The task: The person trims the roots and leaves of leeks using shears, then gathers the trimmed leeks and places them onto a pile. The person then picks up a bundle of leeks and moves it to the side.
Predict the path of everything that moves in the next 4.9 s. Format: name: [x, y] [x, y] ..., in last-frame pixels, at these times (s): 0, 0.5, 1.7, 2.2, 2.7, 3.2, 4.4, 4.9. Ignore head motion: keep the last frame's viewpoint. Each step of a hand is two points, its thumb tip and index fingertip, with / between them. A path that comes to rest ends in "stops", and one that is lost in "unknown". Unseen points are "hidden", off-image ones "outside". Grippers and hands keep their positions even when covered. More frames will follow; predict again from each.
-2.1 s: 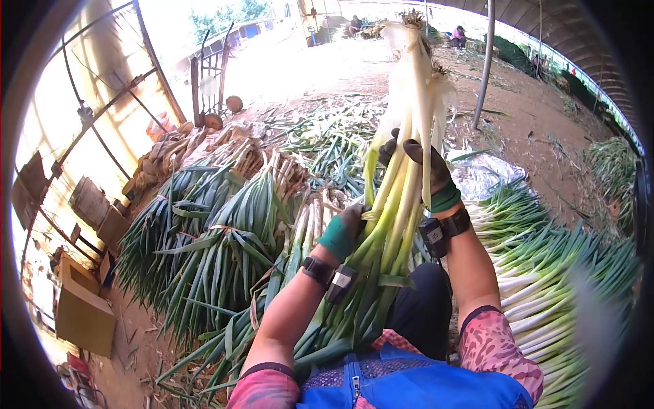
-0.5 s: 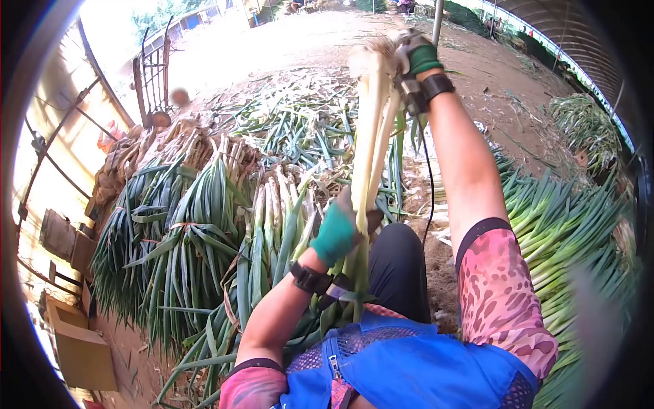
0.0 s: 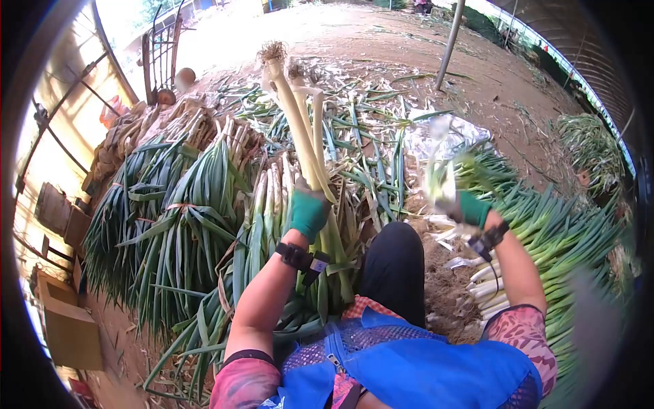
bunch of three leeks with roots: [327, 210] [333, 200] [355, 207] [353, 219] [313, 211] [323, 217] [348, 202] [432, 215]
peeled leek skins and leaves: [441, 184] [403, 105] hidden hidden hidden hidden hidden hidden
left hand: [332, 188]/[318, 183] [330, 195]/[321, 187] [354, 208]/[344, 199] [369, 226]/[366, 205] [328, 206]/[319, 197] [327, 196]/[318, 183] [366, 212]/[361, 196] [437, 235]/[448, 213]
right hand: [438, 208]/[438, 206] [408, 75]/[407, 74] [394, 30]/[382, 28] [378, 118]/[364, 110] [438, 27]/[429, 42] [315, 155]/[310, 155] [364, 184]/[329, 173] [460, 218]/[459, 207]

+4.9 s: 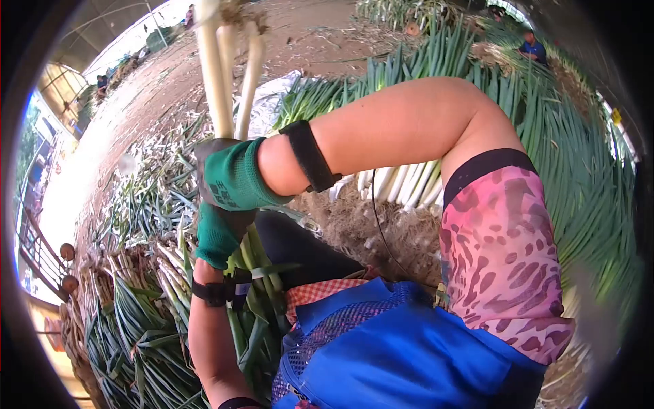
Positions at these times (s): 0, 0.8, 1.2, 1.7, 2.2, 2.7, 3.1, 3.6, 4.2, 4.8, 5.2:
bunch of three leeks with roots: [233, 194] [466, 139] [462, 131] [362, 124] hidden hidden hidden hidden hidden hidden hidden
metal trimming tool with hose: hidden hidden hidden hidden hidden hidden [203, 220] [248, 290] [246, 274] [253, 296] [221, 275]
thin single leek: hidden [221, 292] [220, 293] [203, 295] [174, 329] [201, 313] [275, 284] [215, 244] hidden hidden hidden
handful of leafy leeks: hidden hidden hidden hidden hidden hidden [199, 298] [207, 296] [203, 290] [229, 298] [231, 296]
left hand: [246, 204]/[236, 182] [195, 266]/[176, 261] [236, 295]/[217, 292] [211, 299]/[200, 296] [167, 314]/[175, 312] [208, 306]/[200, 308] [276, 283]/[270, 282] [228, 293]/[215, 293] [215, 292]/[204, 295] [237, 292]/[240, 301] [244, 294]/[240, 300]
right hand: [233, 180]/[225, 174] [455, 137]/[458, 134] [448, 138]/[453, 140] [370, 108]/[373, 99] [284, 305]/[286, 304] [275, 285]/[278, 285] [216, 235]/[220, 241] [270, 305]/[272, 299] [253, 284]/[249, 270] [273, 308]/[273, 296] [233, 285]/[235, 275]

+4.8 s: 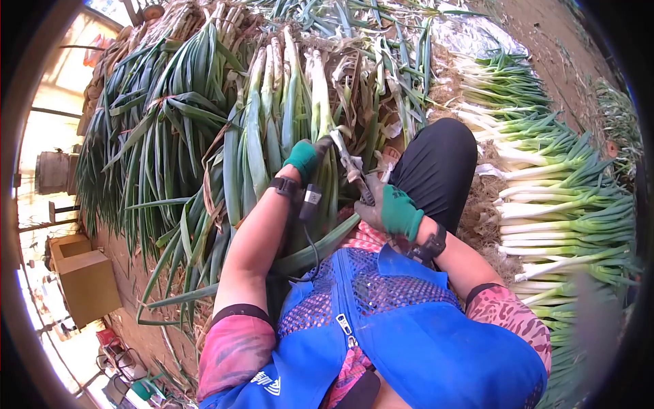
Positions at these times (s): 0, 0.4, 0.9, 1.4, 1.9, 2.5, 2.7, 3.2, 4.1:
metal trimming tool with hose: [353, 171] [338, 116] [342, 112] [351, 135] [358, 140] [353, 147] [346, 114] [320, 81] [333, 152]
handful of leafy leeks: [323, 143] [324, 142] [322, 142] [328, 154] [334, 149] [335, 156] [332, 154] [329, 145] [337, 193]
left hand: [333, 144]/[321, 151] [335, 151]/[321, 150] [313, 130]/[323, 138] [325, 157]/[310, 147] [324, 142]/[315, 139] [324, 151]/[326, 155] [319, 142]/[320, 158] [323, 147]/[314, 153] [294, 128]/[279, 112]
right hand: [359, 204]/[369, 191] [341, 138]/[349, 130] [345, 134]/[355, 125] [353, 157]/[364, 148] [357, 161]/[372, 151] [359, 168]/[368, 156] [351, 136]/[361, 129] [331, 98]/[334, 93] [343, 175]/[352, 163]

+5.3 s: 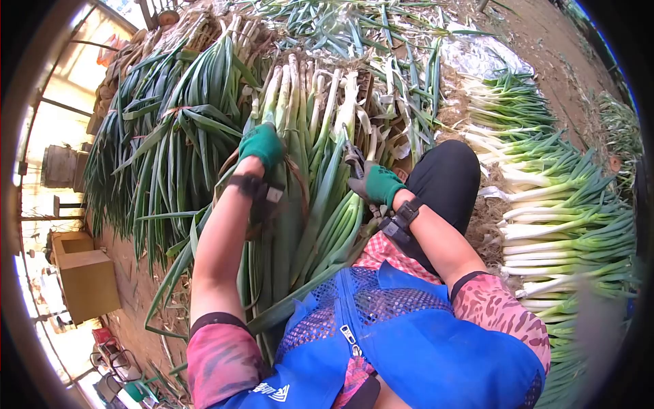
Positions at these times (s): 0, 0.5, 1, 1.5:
metal trimming tool with hose: [355, 162] [351, 165] [369, 178] [362, 196]
thick leafy leek: [266, 133] [277, 134] [314, 133] [328, 174]
left hand: [280, 142]/[272, 136] [301, 152]/[291, 133] [325, 138]/[308, 137] [335, 179]/[321, 173]
right hand: [353, 181]/[367, 169] [348, 185]/[363, 175] [364, 197]/[375, 189] [364, 221]/[377, 210]

